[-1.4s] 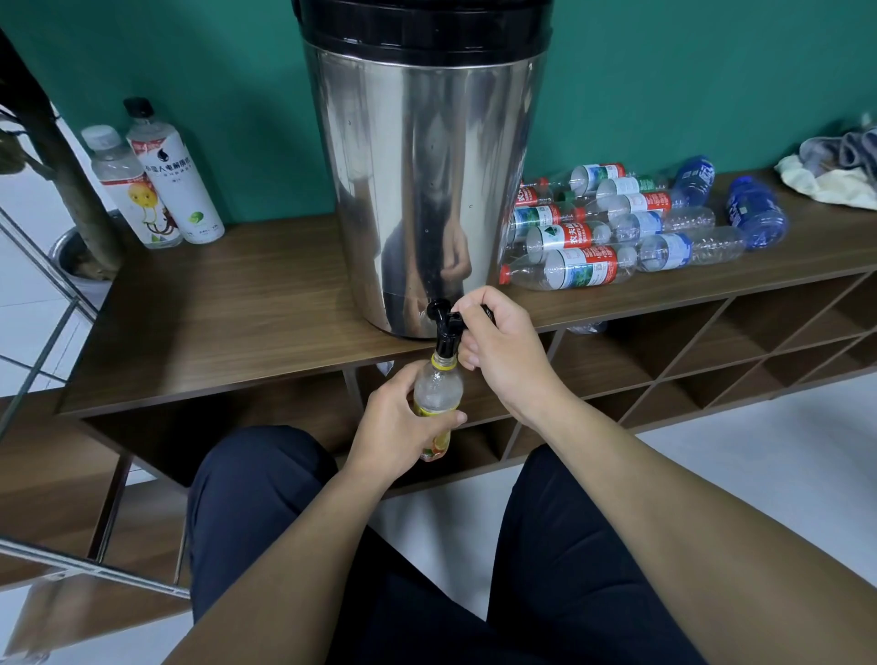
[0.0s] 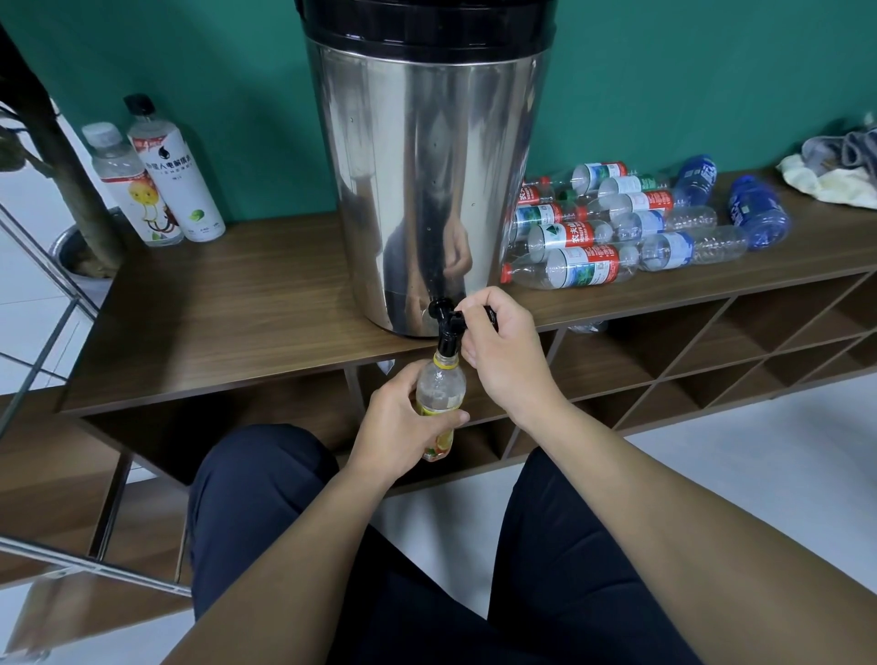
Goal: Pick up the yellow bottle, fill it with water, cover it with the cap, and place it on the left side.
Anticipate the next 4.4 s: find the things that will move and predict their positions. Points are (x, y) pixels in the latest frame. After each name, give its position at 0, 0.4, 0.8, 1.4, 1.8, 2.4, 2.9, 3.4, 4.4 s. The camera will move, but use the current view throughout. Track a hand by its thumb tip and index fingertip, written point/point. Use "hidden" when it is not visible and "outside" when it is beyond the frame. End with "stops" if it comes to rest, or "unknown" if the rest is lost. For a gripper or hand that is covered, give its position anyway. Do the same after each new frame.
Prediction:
yellow-labelled juice bottle: (440, 406) (440, 406) (440, 406) (444, 407) (451, 408) (456, 412) (460, 416) (442, 410) (304, 346)
yellow bottle cap: hidden hidden hidden (502, 311) (502, 311) (509, 321) (496, 362) (471, 347) (231, 261)
black dispenser tap lever: (478, 318) (479, 319) (477, 310) (454, 300) stops
left hand: (466, 416)/(448, 367) (466, 417)/(448, 368) (467, 415)/(449, 367) (471, 419)/(451, 378) (478, 420)/(460, 382) (484, 425)/(467, 384) (492, 435)/(477, 377) (474, 429)/(463, 366) (331, 354)/(306, 288)
right hand: (467, 304)/(461, 322) (470, 306)/(459, 318) (465, 298)/(461, 317) (505, 284)/(489, 305) (520, 322)/(522, 299) (502, 329)/(504, 323) (496, 371)/(480, 358) (448, 347)/(494, 344) (285, 275)/(256, 265)

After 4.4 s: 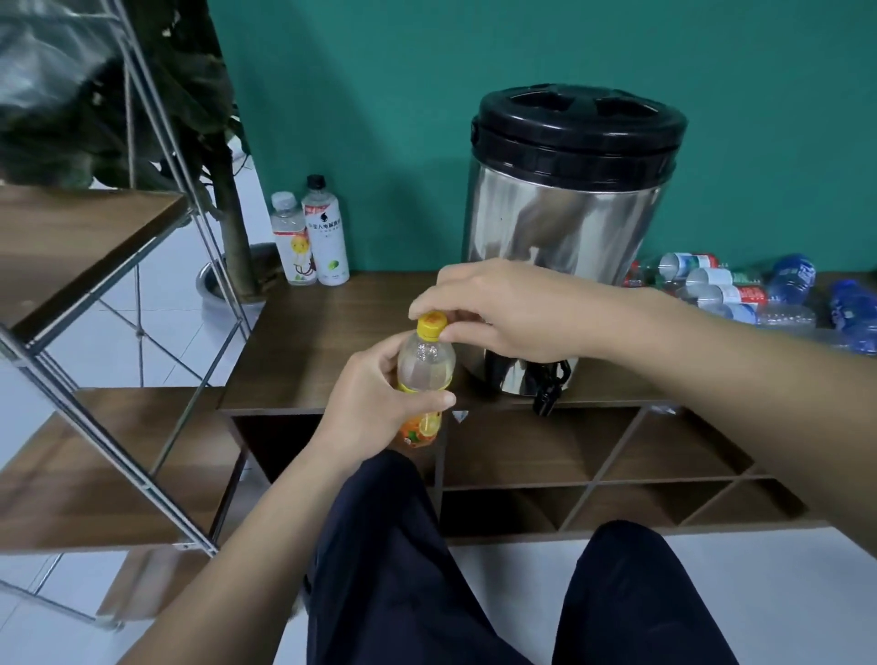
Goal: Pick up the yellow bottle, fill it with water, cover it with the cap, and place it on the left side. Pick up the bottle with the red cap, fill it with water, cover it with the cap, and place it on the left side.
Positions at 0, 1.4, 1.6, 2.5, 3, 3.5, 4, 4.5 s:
yellow-labelled juice bottle: (423, 388) (355, 314) stops
yellow bottle cap: (432, 325) (340, 247) (339, 249) (347, 254) stops
clear bottle with red and white label: (665, 349) (665, 349) (665, 349) (665, 349) (665, 349) (665, 350) (671, 362) (676, 368)
red bottle cap: (599, 347) (599, 347) (599, 347) (599, 347) hidden hidden hidden (710, 292)
left hand: (453, 399)/(440, 342) (377, 311)/(354, 277) (379, 309)/(339, 271) (637, 349)/(644, 354) (698, 355)/(687, 315) (646, 366)/(654, 323) (648, 377)/(663, 326) (733, 337)/(707, 302)
right hand: (439, 333)/(417, 322) (329, 251)/(362, 263) (325, 257)/(359, 261) (679, 366)/(662, 358) (741, 389)/(757, 361) (712, 362)/(736, 336) (715, 370)/(733, 346) (725, 353)/(695, 357)

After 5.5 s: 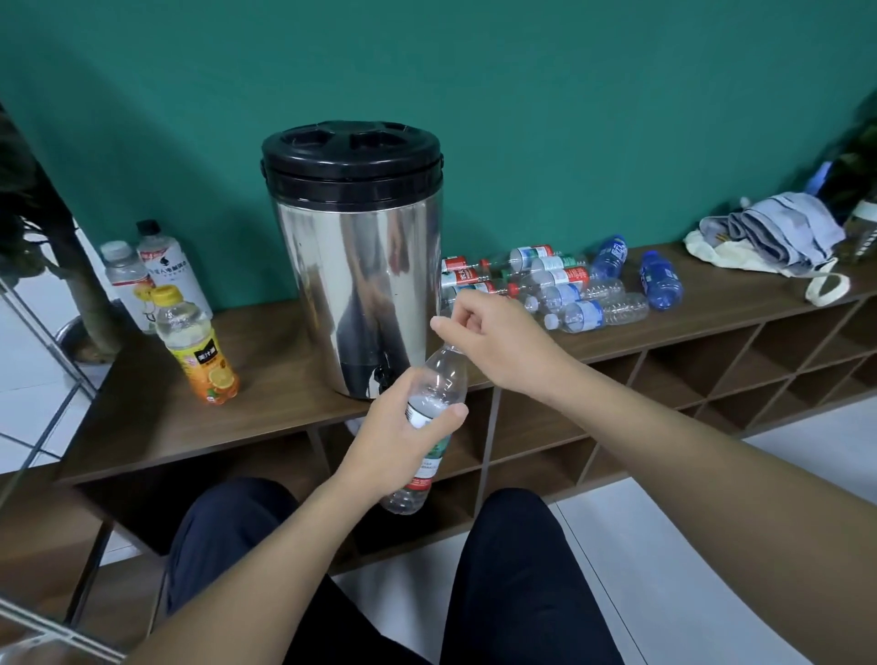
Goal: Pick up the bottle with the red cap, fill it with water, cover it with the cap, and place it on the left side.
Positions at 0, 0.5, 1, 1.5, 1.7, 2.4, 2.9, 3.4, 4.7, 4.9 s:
clear bottle with red and white label: (426, 429) (410, 453) (406, 463) (394, 457) (395, 458) (384, 455) stops
red bottle cap: (458, 333) (451, 362) (441, 390) (457, 367) (456, 371) hidden hidden hidden hidden hidden
black dispenser tap lever: (382, 372) (382, 372) (382, 372) (382, 372) (382, 372) (382, 372) (385, 364) (412, 375) stops
left hand: (464, 403)/(450, 386) (443, 433)/(439, 421) (440, 451)/(427, 424) (420, 469)/(410, 430) (416, 475)/(406, 437) (407, 465)/(389, 435) (410, 463)/(393, 430) stops
right hand: (438, 323)/(465, 341) (450, 358)/(447, 356) (434, 382)/(436, 389) (450, 372)/(454, 361) (449, 378)/(453, 364) (418, 351)/(411, 363) (380, 352)/(381, 381) (403, 367)/(393, 380) stops

